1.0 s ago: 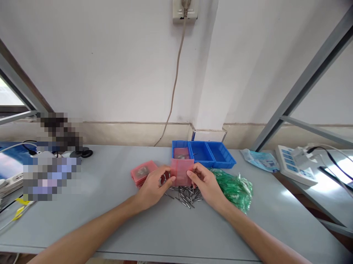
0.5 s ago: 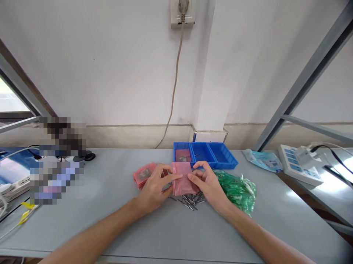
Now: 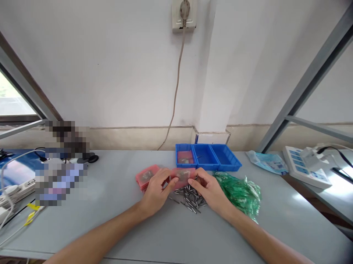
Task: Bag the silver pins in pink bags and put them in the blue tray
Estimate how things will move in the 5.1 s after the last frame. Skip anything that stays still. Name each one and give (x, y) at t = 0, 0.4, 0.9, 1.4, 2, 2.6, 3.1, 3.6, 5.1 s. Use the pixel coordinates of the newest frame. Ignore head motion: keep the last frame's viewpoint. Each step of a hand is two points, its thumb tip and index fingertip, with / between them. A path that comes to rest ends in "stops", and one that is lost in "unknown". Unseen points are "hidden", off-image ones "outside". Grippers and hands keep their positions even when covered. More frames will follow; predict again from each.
pink bag of pins: (183, 177) (187, 182) (183, 179) (187, 178) (184, 175) (191, 182) (190, 177) (185, 175) (186, 163)
left hand: (177, 178)/(176, 182) (171, 182)/(184, 175) (176, 178)/(177, 178) (173, 184)/(186, 178) (176, 179)/(177, 181) (178, 187)/(184, 184) (175, 181)/(183, 173) (175, 176)/(175, 180) (180, 175)/(180, 160)
right hand: (190, 180)/(190, 182) (193, 175)/(196, 170) (191, 177)/(195, 182) (196, 172)/(201, 171) (192, 177)/(193, 179) (196, 172)/(196, 171) (198, 172)/(197, 178) (200, 170)/(192, 183) (194, 176)/(191, 165)

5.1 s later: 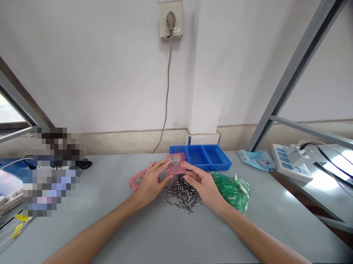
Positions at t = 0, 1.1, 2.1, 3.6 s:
pink bag of pins: (175, 164) (181, 156) (178, 158) (178, 158)
pink bag of pins: (140, 179) (140, 179) (140, 179) (166, 168)
left hand: (171, 175)/(172, 161) (181, 160)/(178, 153) (160, 167)/(156, 161) (159, 163)/(160, 172)
right hand: (184, 176)/(181, 166) (193, 169)/(189, 166) (193, 170)/(190, 169) (182, 179)/(180, 177)

